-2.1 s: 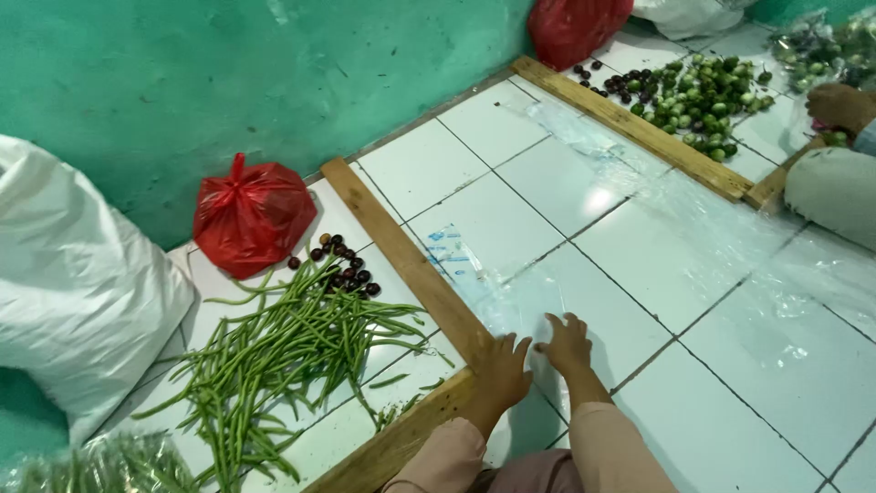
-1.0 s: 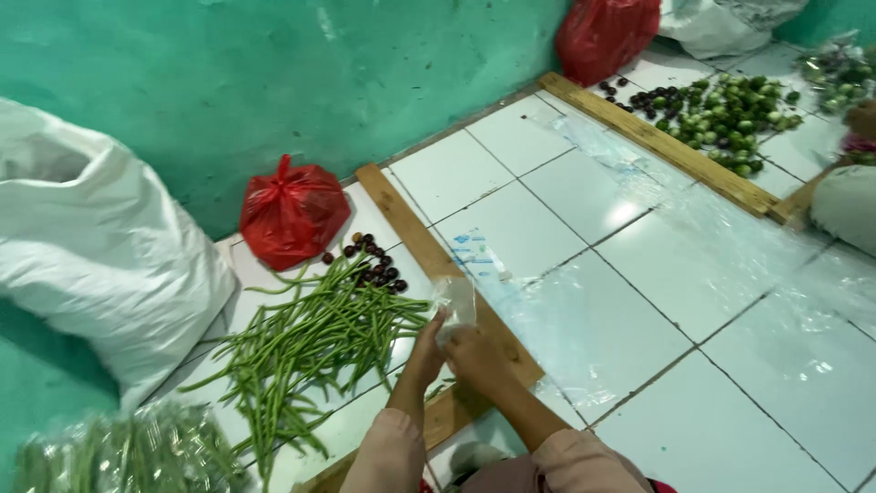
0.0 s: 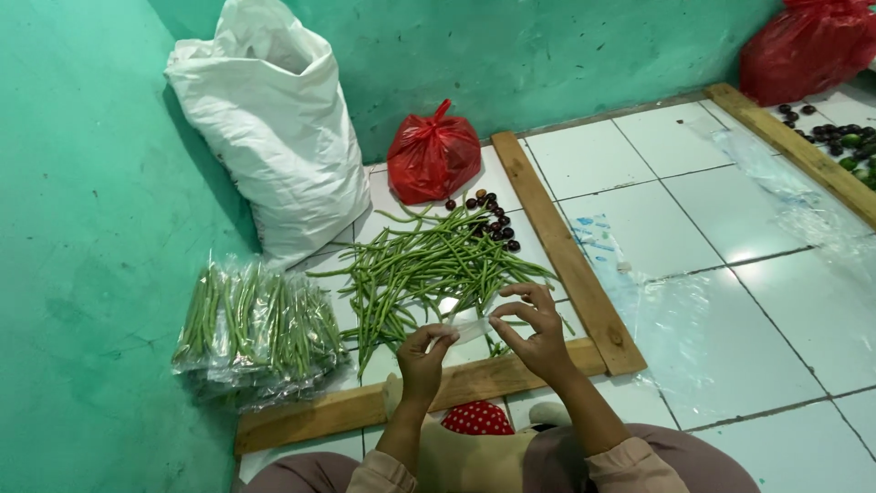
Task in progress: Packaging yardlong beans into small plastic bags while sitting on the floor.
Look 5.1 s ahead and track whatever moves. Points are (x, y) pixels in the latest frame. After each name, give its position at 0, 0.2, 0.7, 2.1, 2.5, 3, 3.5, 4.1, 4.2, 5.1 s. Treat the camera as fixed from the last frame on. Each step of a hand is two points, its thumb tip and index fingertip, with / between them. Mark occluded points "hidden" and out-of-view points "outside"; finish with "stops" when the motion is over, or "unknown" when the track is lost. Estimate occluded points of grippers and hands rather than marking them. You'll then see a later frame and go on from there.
small clear plastic bag: (468, 330) (460, 340) (428, 358) (355, 306) (365, 306) (369, 302) (419, 293) (443, 333) (439, 336) (387, 329)
pile of loose green beans: (431, 271) (431, 271) (431, 271) (431, 271) (431, 271) (427, 262) (435, 262) (439, 279) (438, 280) (425, 291)
left hand: (459, 334)/(453, 333) (449, 341)/(443, 341) (430, 362)/(425, 346) (347, 318)/(345, 319) (353, 316)/(354, 317) (355, 310)/(361, 312) (399, 289)/(401, 295) (416, 316)/(421, 321) (412, 318)/(417, 322) (380, 337)/(372, 346)
right hand: (492, 316)/(492, 316) (476, 327)/(477, 331) (443, 354)/(436, 344) (387, 363)/(388, 320) (366, 373)/(361, 342) (409, 302)/(417, 265) (433, 287)/(439, 253) (447, 315)/(440, 296) (441, 320)/(441, 303) (478, 335)/(475, 319)

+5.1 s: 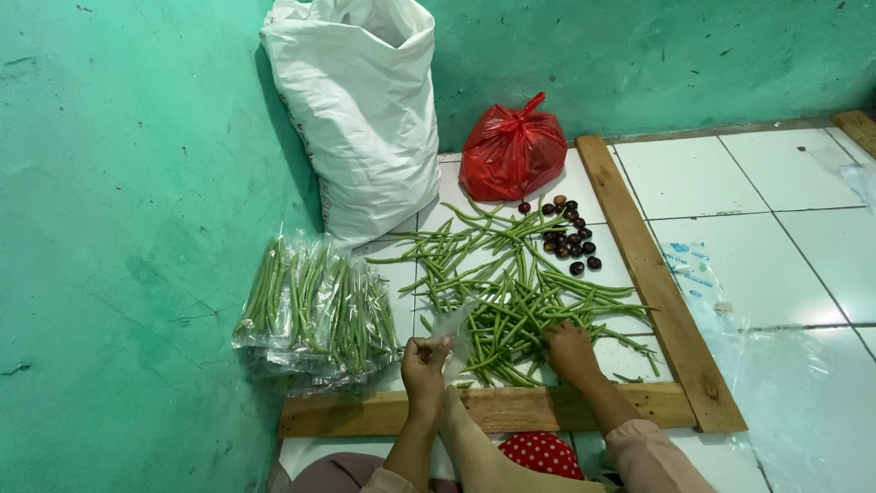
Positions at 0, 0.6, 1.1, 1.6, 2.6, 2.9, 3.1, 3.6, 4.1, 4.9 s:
small clear plastic bag: (453, 333) (465, 333) (460, 334) (467, 341) (477, 349) (492, 360) (498, 360) (488, 352) (503, 353) (496, 352)
small bunch of green beans: hidden hidden hidden (536, 338) (578, 310) (538, 327) (518, 340) (499, 348) (506, 359) (497, 360)
left hand: (447, 341)/(437, 350) (456, 341)/(447, 326) (447, 335)/(449, 335) (456, 339)/(458, 341) (471, 345)/(470, 349) (478, 351)/(482, 350) (488, 358)/(490, 337) (480, 350)/(494, 348) (489, 357)/(497, 353) (487, 356)/(497, 352)
right hand: (543, 353)/(541, 334) (539, 343)/(538, 333) (512, 339)/(513, 328) (529, 346)/(522, 340) (607, 288)/(595, 289) (557, 304)/(550, 301) (529, 316)/(526, 308) (510, 336)/(516, 316) (639, 302)/(598, 312) (514, 316)/(496, 304)

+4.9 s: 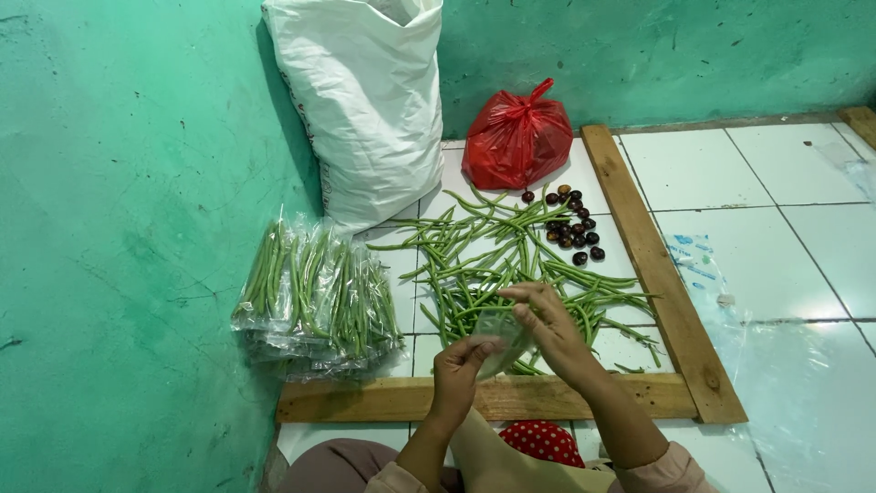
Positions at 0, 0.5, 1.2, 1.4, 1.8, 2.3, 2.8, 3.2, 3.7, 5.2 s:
small clear plastic bag: (500, 340) (491, 337) (486, 327) (475, 323) (472, 323) (472, 324) (478, 328) (484, 327) (485, 337) (523, 370)
small bunch of green beans: (501, 348) (492, 347) (492, 341) (485, 338) (482, 337) (483, 338) (485, 336) (489, 335) hidden hidden
small bunch of green beans: hidden hidden hidden hidden hidden hidden (572, 321) (596, 298) (576, 303) (551, 343)
left hand: (491, 344)/(500, 340) (481, 338)/(489, 333) (492, 351)/(489, 339) (488, 348)/(486, 338) (486, 348)/(480, 337) (486, 350)/(481, 338) (489, 353)/(487, 342) (491, 354)/(487, 344) (488, 353)/(484, 338) (501, 367)/(516, 361)
right hand: (519, 304)/(501, 292) (519, 333)/(505, 297) (544, 290)/(542, 284) (566, 325)/(555, 306) (559, 332)/(557, 308) (558, 287)/(556, 278) (561, 338)/(559, 321) (572, 308)/(575, 299) (607, 311)/(606, 293) (556, 346)/(550, 334)

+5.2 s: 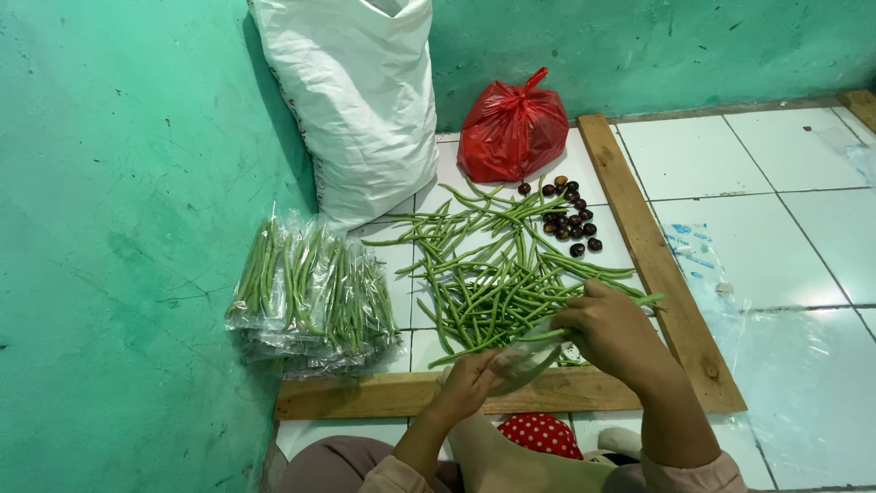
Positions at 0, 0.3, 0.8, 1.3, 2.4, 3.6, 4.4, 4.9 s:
small clear plastic bag: (523, 363) (520, 358) (511, 336) (517, 339) (506, 332) (500, 337) (497, 317) (497, 315)
small bunch of green beans: (550, 336) (532, 351) (680, 313) (648, 303) (513, 333) (502, 343) (501, 327) (500, 324)
left hand: (501, 360)/(516, 354) (498, 352)/(514, 345) (482, 341)/(506, 345) (485, 345)/(507, 346) (479, 338)/(501, 329) (474, 333)/(497, 324) (499, 350)/(497, 332) (505, 357)/(503, 342)
right hand: (555, 338)/(550, 326) (548, 353)/(540, 338) (700, 305)/(674, 291) (676, 283)/(646, 299) (538, 303)/(534, 300) (532, 327)/(533, 324) (522, 309)/(533, 264) (503, 324)/(513, 321)

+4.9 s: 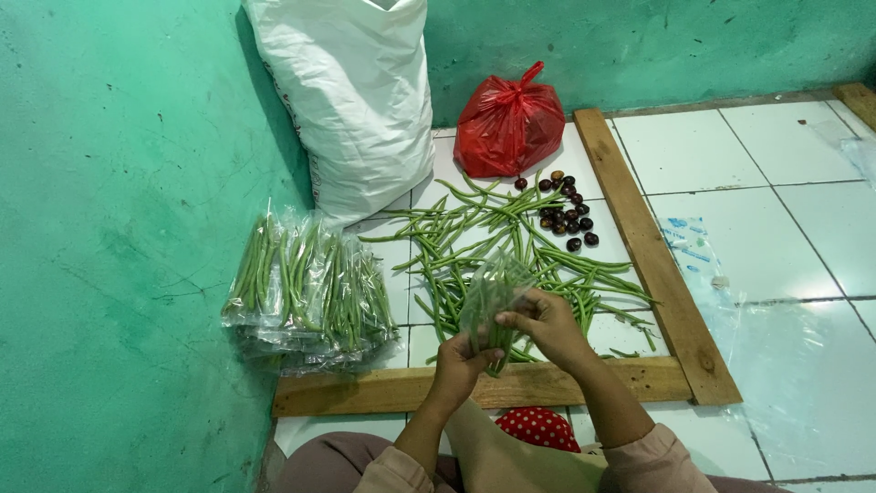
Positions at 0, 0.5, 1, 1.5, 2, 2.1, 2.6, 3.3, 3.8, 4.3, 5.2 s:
small clear plastic bag: (493, 310) (459, 304) (467, 305) (474, 304) (494, 315) (499, 318) (509, 327) (496, 332) (488, 335) (440, 345) (251, 265)
single long green bean: hidden (532, 325) (538, 302) (581, 261) (581, 270) (564, 277) (521, 306) (500, 332) hidden hidden hidden
left hand: (501, 352)/(499, 337) (474, 327)/(472, 327) (474, 327)/(475, 332) (482, 333)/(478, 330) (490, 344)/(487, 329) (496, 347)/(494, 340) (504, 345)/(506, 339) (489, 338)/(495, 328) (479, 341)/(484, 327) (443, 397)/(431, 345) (251, 328)/(224, 323)
right hand: (499, 318)/(508, 316) (520, 332)/(527, 321) (542, 293)/(542, 291) (675, 246)/(664, 248) (689, 253)/(680, 254) (666, 256)/(658, 254) (556, 274)/(552, 269) (522, 303)/(519, 301) (520, 311)/(534, 275) (446, 322)/(449, 314) (261, 221)/(266, 219)

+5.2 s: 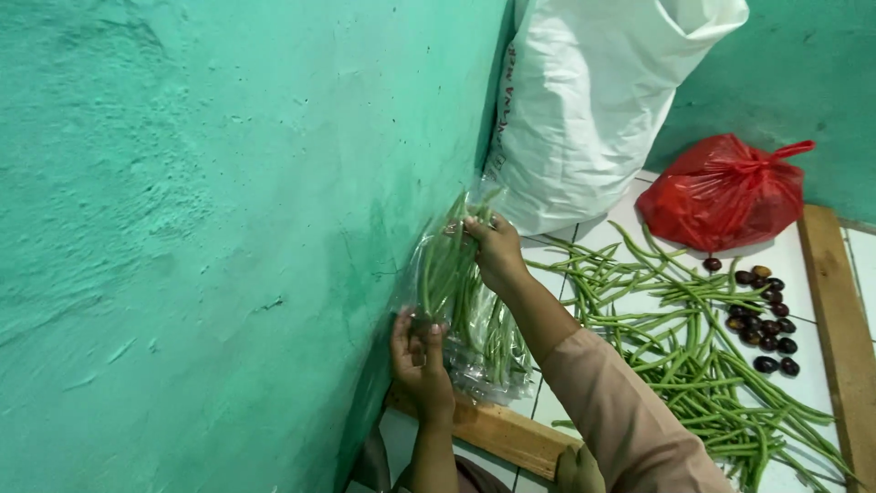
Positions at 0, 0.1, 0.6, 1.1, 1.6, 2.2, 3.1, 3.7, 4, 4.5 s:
small clear plastic bag: hidden hidden hidden hidden hidden outside outside outside outside (791, 442)
left hand: (434, 330)/(404, 310) (425, 332)/(389, 317) (439, 327)/(415, 303) (456, 331)/(428, 307) (618, 423)/(629, 393) outside outside outside (787, 457)/(769, 444) (767, 426)/(755, 425)
right hand: (466, 218)/(471, 218) (450, 221)/(452, 215) (409, 277)/(427, 226) (464, 280)/(470, 242) (728, 451)/(747, 418) outside outside outside outside outside

